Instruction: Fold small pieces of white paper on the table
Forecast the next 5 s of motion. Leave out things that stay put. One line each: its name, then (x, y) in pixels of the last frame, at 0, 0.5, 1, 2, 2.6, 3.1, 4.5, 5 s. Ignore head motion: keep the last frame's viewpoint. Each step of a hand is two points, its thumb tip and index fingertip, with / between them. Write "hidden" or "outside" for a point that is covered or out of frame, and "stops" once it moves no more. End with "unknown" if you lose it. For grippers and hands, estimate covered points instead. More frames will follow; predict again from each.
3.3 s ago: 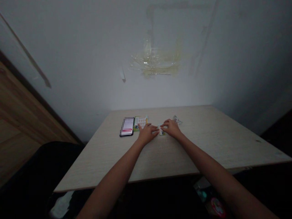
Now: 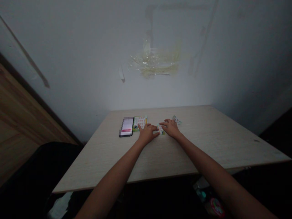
left hand: (159, 133)/(159, 131) (159, 132)/(159, 131) (159, 133)/(156, 127) (156, 131)/(156, 125) (152, 128)/(154, 129) (152, 127)/(154, 127) (158, 132)/(158, 131) (158, 133)/(159, 130)
right hand: (162, 126)/(160, 124) (162, 127)/(160, 123) (162, 128)/(162, 125) (163, 129)/(163, 127) (163, 128)/(164, 127) (164, 126)/(164, 126) (165, 129)/(165, 129) (165, 129)/(165, 130)

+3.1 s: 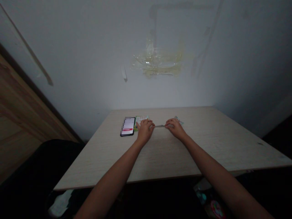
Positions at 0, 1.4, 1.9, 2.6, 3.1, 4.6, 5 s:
left hand: (154, 126)/(155, 127) (159, 132)/(160, 131) (159, 133)/(160, 130) (159, 133)/(163, 130) stops
right hand: (166, 126)/(165, 126) (167, 129)/(166, 130) stops

